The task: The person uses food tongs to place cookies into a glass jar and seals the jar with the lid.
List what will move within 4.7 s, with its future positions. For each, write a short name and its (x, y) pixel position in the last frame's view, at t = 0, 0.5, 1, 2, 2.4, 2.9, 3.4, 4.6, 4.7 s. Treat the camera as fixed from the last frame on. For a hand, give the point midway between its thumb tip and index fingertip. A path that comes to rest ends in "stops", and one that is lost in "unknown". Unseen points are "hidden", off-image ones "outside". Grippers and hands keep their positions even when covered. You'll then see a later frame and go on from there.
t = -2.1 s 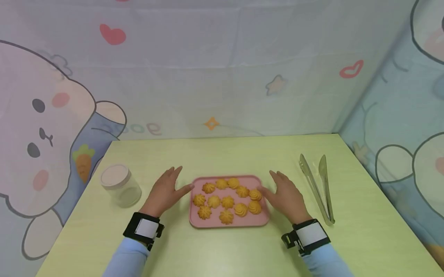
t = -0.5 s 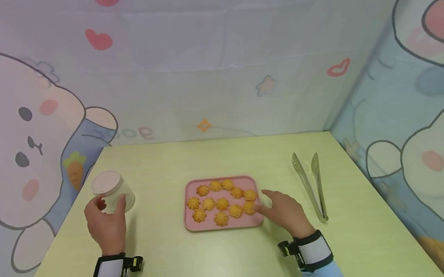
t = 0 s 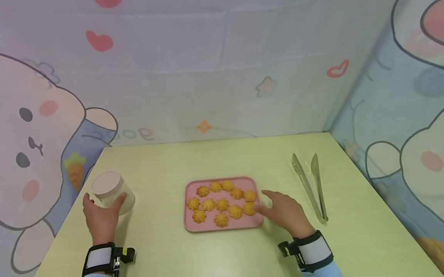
clear glass jar: (116, 195) (116, 196) (120, 194) (154, 185) (168, 184) (189, 188) (205, 189) (213, 195) (213, 196)
round white jar lid: (107, 184) (107, 184) (113, 182) (155, 174) (174, 174) (198, 179) (215, 184) (227, 189) (227, 190)
left hand: (120, 189) (128, 188) (133, 187) (166, 181) (180, 180) (197, 182) (211, 186) (223, 190) (224, 190)
right hand: (261, 194) (261, 194) (261, 196) (261, 195) (260, 195) (254, 188) (240, 183) (227, 182) (228, 182)

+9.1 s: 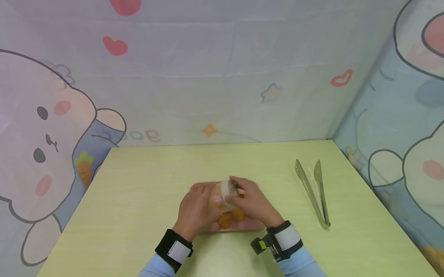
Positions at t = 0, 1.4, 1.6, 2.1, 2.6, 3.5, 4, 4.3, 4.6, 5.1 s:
round white jar lid: (230, 192) (231, 192) (231, 192) (231, 192) (230, 191) (231, 192) (235, 189) (243, 186) (258, 183) (280, 186)
right hand: (233, 183) (232, 182) (233, 179) (232, 182) (233, 181) (231, 182) (238, 179) (246, 176) (260, 174) (280, 180)

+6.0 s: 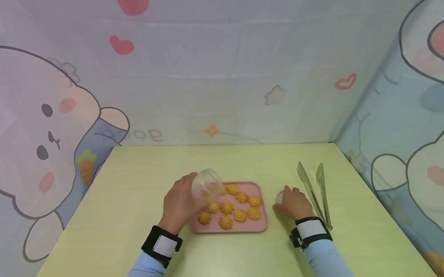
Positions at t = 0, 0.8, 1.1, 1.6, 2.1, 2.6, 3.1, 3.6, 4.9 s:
clear glass jar: (205, 188) (178, 181) (176, 183) (175, 188) (175, 190) stops
left hand: (211, 183) (188, 177) (186, 180) (186, 184) (185, 185) (179, 188) (174, 193) stops
right hand: (282, 193) (272, 187) (272, 187) (272, 188) (271, 188) (275, 186) (297, 188) (315, 196) (318, 202)

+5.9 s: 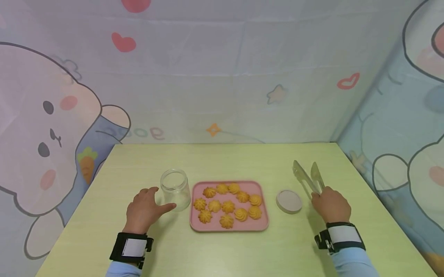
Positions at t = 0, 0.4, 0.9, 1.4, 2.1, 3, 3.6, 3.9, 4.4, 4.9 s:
metal food tongs: (314, 188) (308, 179) (289, 177) (275, 183) (265, 189) (253, 201) (251, 205) stops
left hand: (176, 193) (176, 192) (176, 189) (179, 181) (184, 179) stops
right hand: (317, 193) (310, 188) (296, 187) (283, 189) (274, 196) (265, 206) (261, 209) stops

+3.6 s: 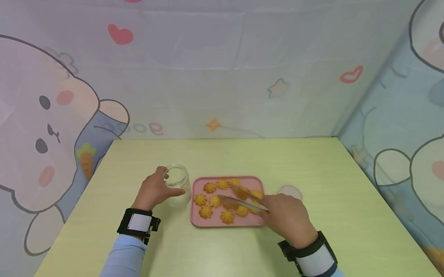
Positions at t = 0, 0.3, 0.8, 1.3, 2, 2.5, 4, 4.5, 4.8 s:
metal food tongs: (253, 202) (252, 202) (252, 200) (252, 201) (253, 201) (252, 196) (202, 172) (203, 171) (212, 170)
golden star-shaped cookie: (228, 202) (228, 202) (230, 197) (230, 196) (230, 196) (228, 188) (178, 162) (180, 196) (180, 196)
right hand: (262, 206) (261, 207) (265, 205) (263, 208) (263, 206) (264, 201) (222, 184) (222, 183) (227, 182)

